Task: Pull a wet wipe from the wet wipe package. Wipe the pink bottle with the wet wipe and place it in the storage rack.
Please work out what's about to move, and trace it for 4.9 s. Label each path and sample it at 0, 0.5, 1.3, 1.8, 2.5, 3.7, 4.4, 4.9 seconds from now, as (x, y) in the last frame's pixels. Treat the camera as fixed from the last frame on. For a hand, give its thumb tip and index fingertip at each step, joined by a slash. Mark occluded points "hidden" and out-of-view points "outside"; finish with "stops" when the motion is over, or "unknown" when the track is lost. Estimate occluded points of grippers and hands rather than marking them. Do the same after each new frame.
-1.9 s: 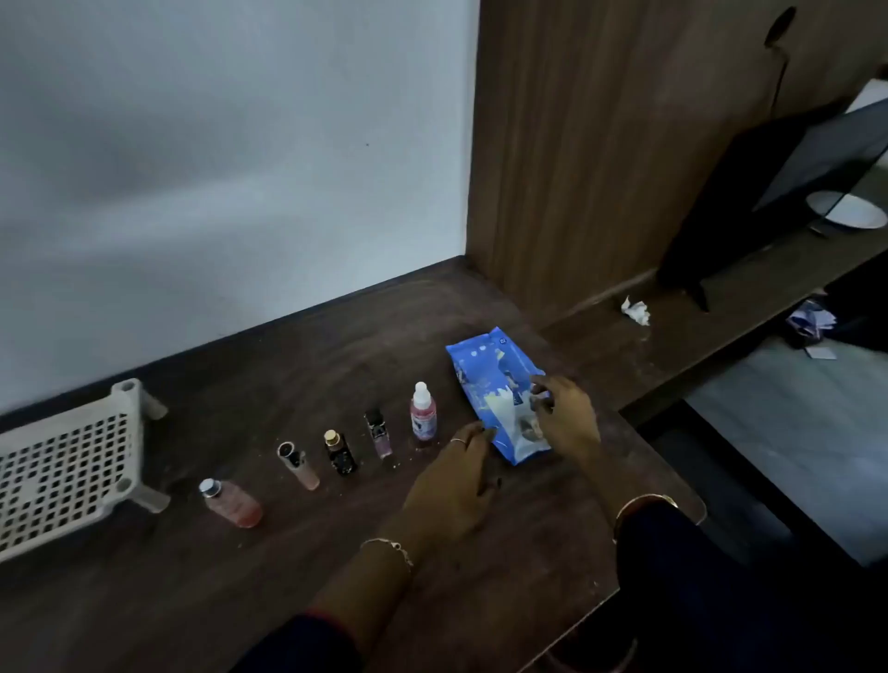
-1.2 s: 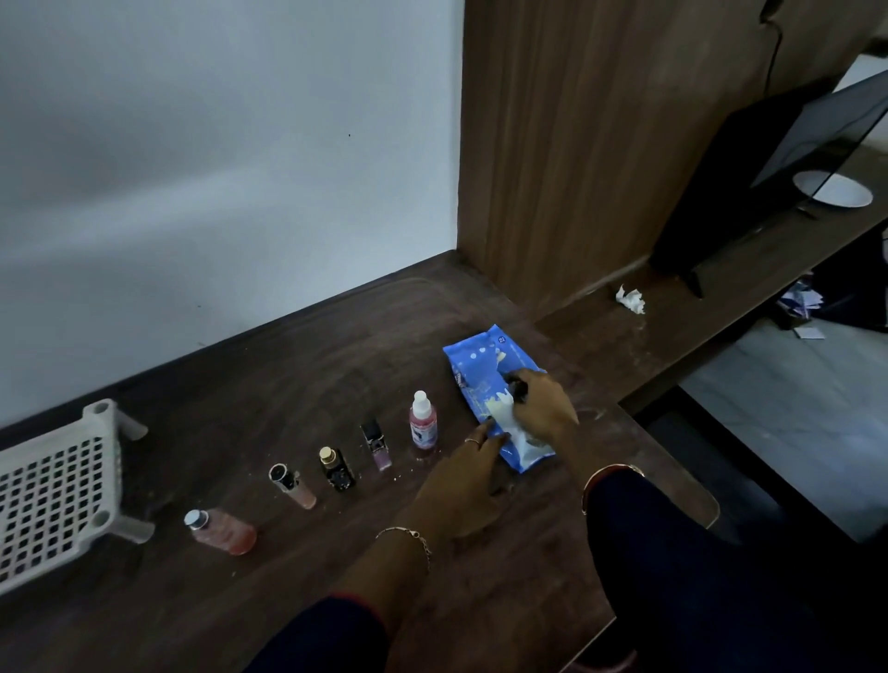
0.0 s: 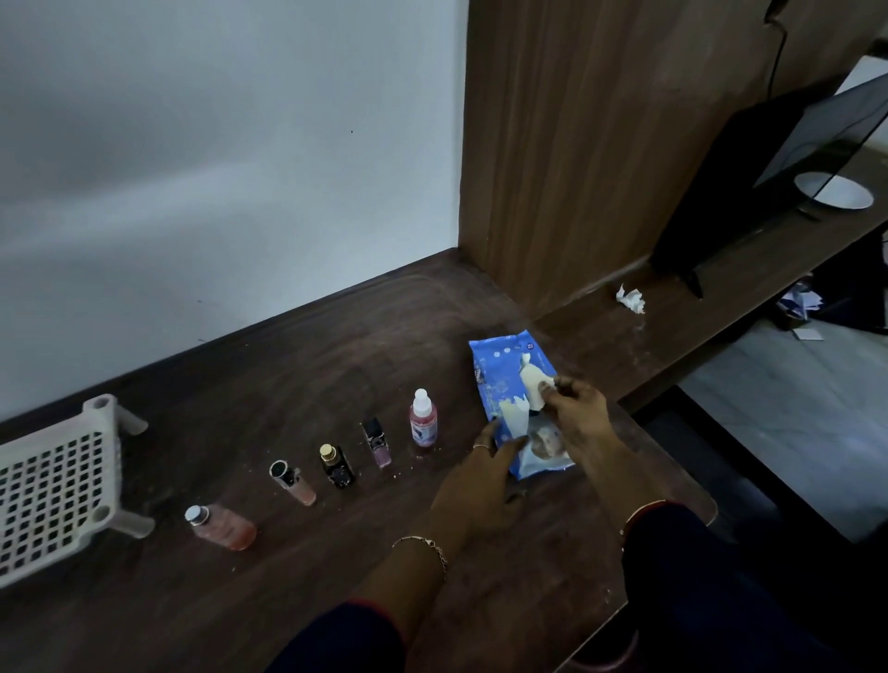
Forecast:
white wet wipe: (534, 384) (529, 367) (501, 379) (491, 410) (467, 482) (421, 579) (394, 592) (385, 607)
pink spray bottle with white cap: (423, 420) (423, 420) (423, 420) (426, 425) (429, 512) (398, 556) (381, 551) (376, 556)
left hand: (528, 487)/(527, 426) (533, 480)/(517, 423) (428, 381)/(437, 356) (421, 397)/(427, 387) (390, 556)/(387, 541) (367, 641)/(363, 619) (355, 624)/(345, 597) (348, 630)/(343, 610)
right hand: (539, 383)/(542, 383) (539, 363)/(539, 360) (507, 376)/(510, 365) (496, 409)/(489, 405) (480, 492)/(459, 460) (434, 588)/(412, 563) (407, 605)/(391, 580) (400, 619)/(385, 590)

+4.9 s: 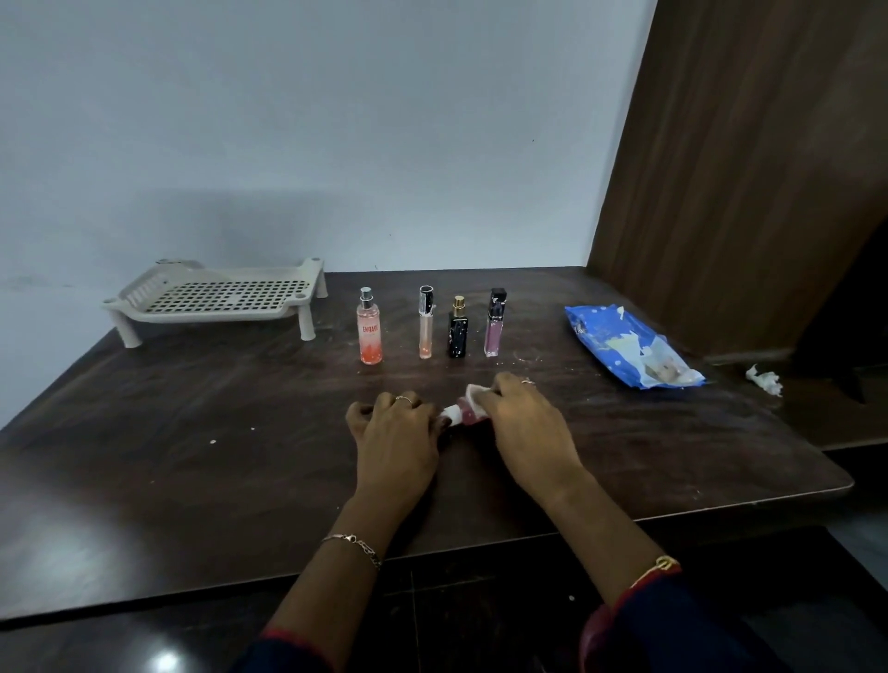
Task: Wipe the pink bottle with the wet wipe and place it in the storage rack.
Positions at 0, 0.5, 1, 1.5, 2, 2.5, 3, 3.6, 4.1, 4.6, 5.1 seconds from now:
white wet wipe: (476, 398) (498, 383) (506, 386) (504, 387) (464, 398) (478, 387) (494, 383) (504, 388) (502, 389) (485, 398) (460, 401)
left hand: (439, 410)/(435, 411) (451, 419)/(443, 401) (442, 412)/(436, 399) (440, 408)/(435, 403) (445, 409)/(432, 406) (444, 408)/(434, 403) (443, 409)/(435, 405) (440, 403)/(431, 422) (438, 403)/(432, 421) (430, 395)/(436, 399) (431, 385)/(424, 405)
right hand: (488, 405)/(478, 393) (509, 392)/(499, 379) (518, 391)/(502, 374) (519, 394)/(501, 379) (466, 403)/(466, 404) (493, 393)/(483, 387) (505, 386)/(492, 372) (522, 399)/(499, 374) (516, 399)/(500, 385) (506, 413)/(483, 394) (474, 410)/(458, 400)

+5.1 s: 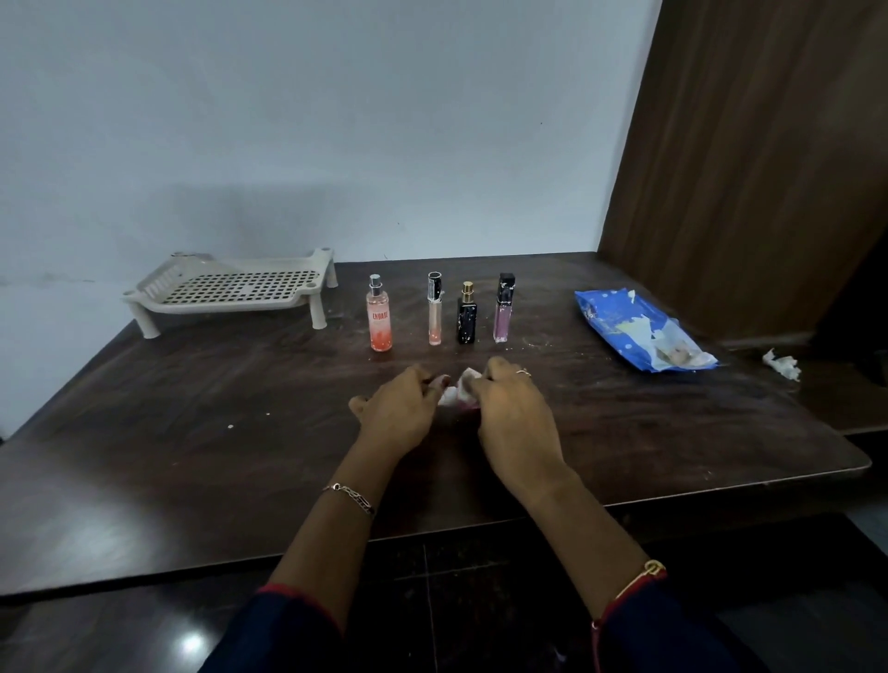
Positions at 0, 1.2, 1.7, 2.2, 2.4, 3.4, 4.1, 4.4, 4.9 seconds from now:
white wet wipe: (469, 384) (539, 381) (529, 370) (521, 379) (514, 415) (516, 386) (485, 390) (485, 390) (526, 414)
pink spray bottle with white cap: (457, 397) (497, 380) (514, 391) (514, 394) (515, 388) (505, 387) (510, 391) stops
left hand: (441, 370)/(433, 389) (501, 329)/(477, 335) (546, 336)/(526, 332) (552, 336)/(512, 342) (550, 335)/(505, 336) (516, 344)/(511, 333) (518, 354)/(518, 336) stops
right hand: (483, 393)/(467, 384) (555, 387)/(544, 375) (531, 377)/(534, 376) (519, 389)/(535, 386) (501, 426)/(528, 423) (503, 404)/(528, 390) (535, 363)/(514, 366) (545, 330)/(489, 356) (525, 403)/(523, 408)

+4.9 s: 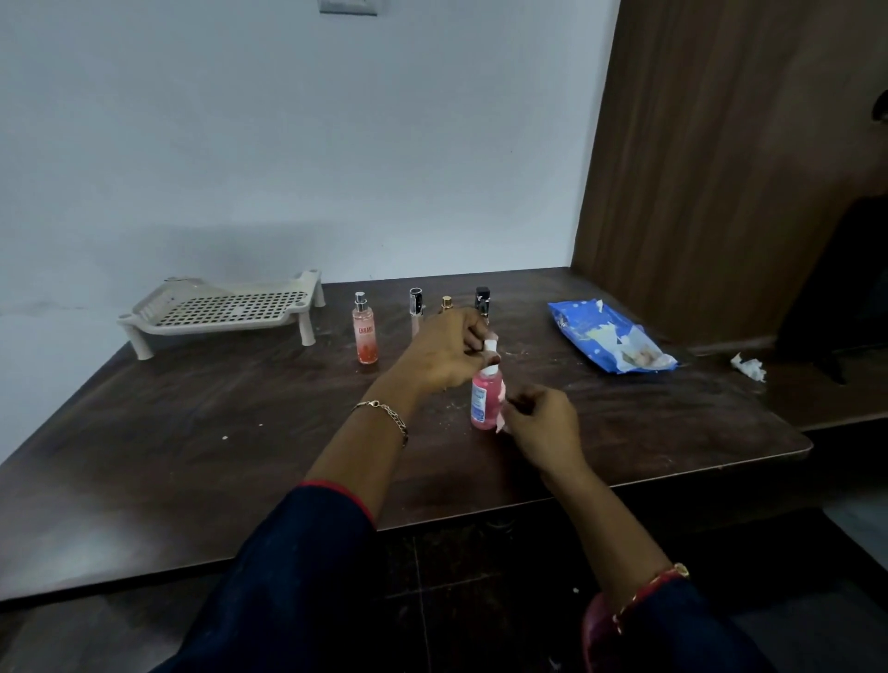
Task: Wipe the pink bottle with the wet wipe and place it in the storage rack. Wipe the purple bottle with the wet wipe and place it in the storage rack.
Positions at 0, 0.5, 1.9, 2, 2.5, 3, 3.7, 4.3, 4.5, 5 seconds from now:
white wet wipe: (502, 413) (494, 378) (351, 368) (349, 367) (343, 365) (373, 369) (495, 366) (502, 370) (505, 371) (522, 385)
pink spray bottle with white cap: (487, 391) (485, 396) (229, 293) (225, 276) (268, 281) (276, 285) stops
purple bottle with black cap: (483, 304) (483, 304) (483, 304) (483, 304) (483, 304) (483, 304) (483, 304) (486, 318) (485, 318) (479, 358)
left hand: (495, 359)/(492, 340) (494, 359)/(494, 343) (244, 265)/(232, 249) (235, 251)/(225, 236) (278, 263)/(270, 255) (319, 225)/(306, 212) (464, 284)/(487, 278) (493, 291)/(486, 285) (492, 293)/(482, 289) (474, 331)/(470, 322)
right hand: (502, 405)/(500, 409) (497, 391)/(498, 392) (360, 362)/(360, 355) (360, 362)/(356, 354) (349, 357)/(346, 354) (382, 360)/(377, 354) (502, 359)/(499, 357) (510, 364)/(509, 362) (514, 366)/(512, 365) (532, 383)/(532, 378)

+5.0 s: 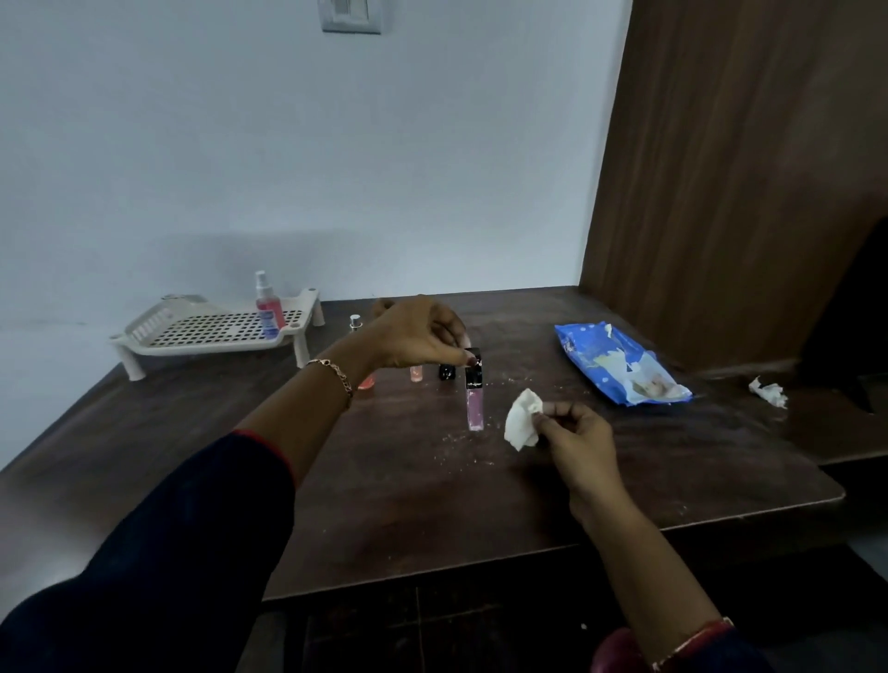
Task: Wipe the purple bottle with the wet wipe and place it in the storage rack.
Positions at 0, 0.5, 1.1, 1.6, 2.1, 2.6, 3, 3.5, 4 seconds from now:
white wet wipe: (522, 420) (510, 435) (477, 423) (477, 407) (482, 403) (476, 429) (473, 403) (475, 409) (473, 413)
purple bottle with black cap: (475, 393) (474, 421) (473, 420) (473, 423) (472, 423) (473, 422) (472, 427) stops
left hand: (471, 362)/(467, 352) (477, 389)/(473, 374) (446, 382)/(469, 377) (445, 382)/(473, 374) (443, 383)/(474, 375) (442, 382)/(473, 380) (440, 380)/(473, 376) (477, 380)/(466, 389) (478, 379)/(468, 380)
right hand: (534, 417)/(534, 412) (524, 432)/(520, 425) (481, 434)/(476, 433) (480, 410)/(493, 412) (479, 407)/(489, 411) (472, 429)/(489, 425) (468, 406)/(492, 406) (471, 411)/(500, 409) (469, 417)/(495, 410)

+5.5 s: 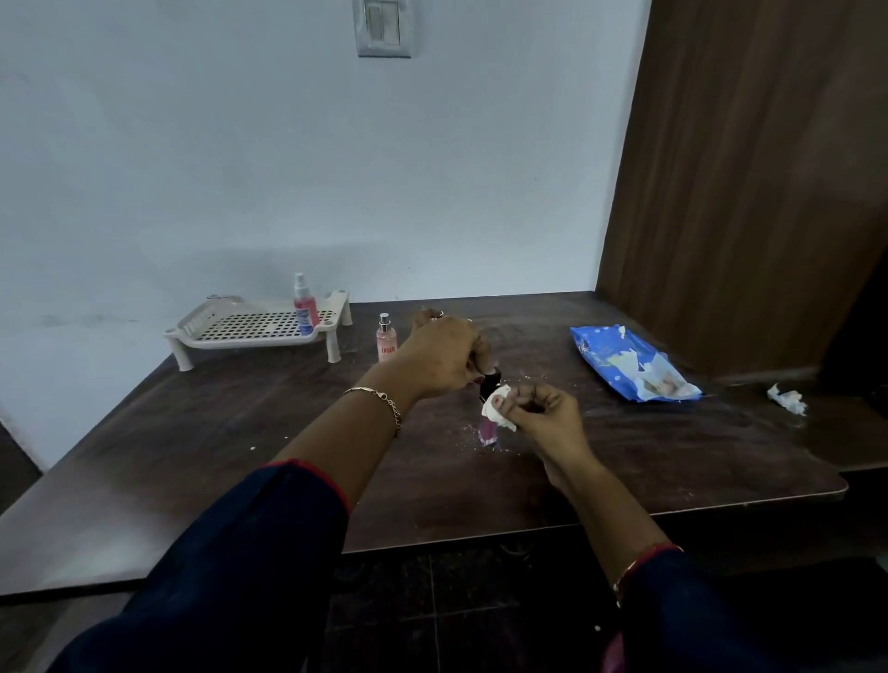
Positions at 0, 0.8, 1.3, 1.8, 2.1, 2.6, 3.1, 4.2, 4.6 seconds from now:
white wet wipe: (497, 408) (502, 402) (500, 430) (494, 416) (488, 438) (493, 400) (490, 400) (488, 376) (482, 412)
left hand: (483, 365)/(488, 366) (487, 366)/(489, 364) (489, 370)/(488, 372) (497, 368)/(488, 375) (492, 366)/(487, 368) (483, 367)/(493, 361) (483, 364)/(484, 362) (481, 352)/(444, 381) (480, 352)/(440, 379)
right hand: (493, 404)/(505, 404) (499, 394)/(500, 397) (496, 423)/(500, 419) (492, 412)/(511, 406) (484, 439)/(501, 429) (495, 392)/(512, 405) (490, 393)/(505, 405) (485, 374)/(492, 368) (477, 414)/(494, 401)

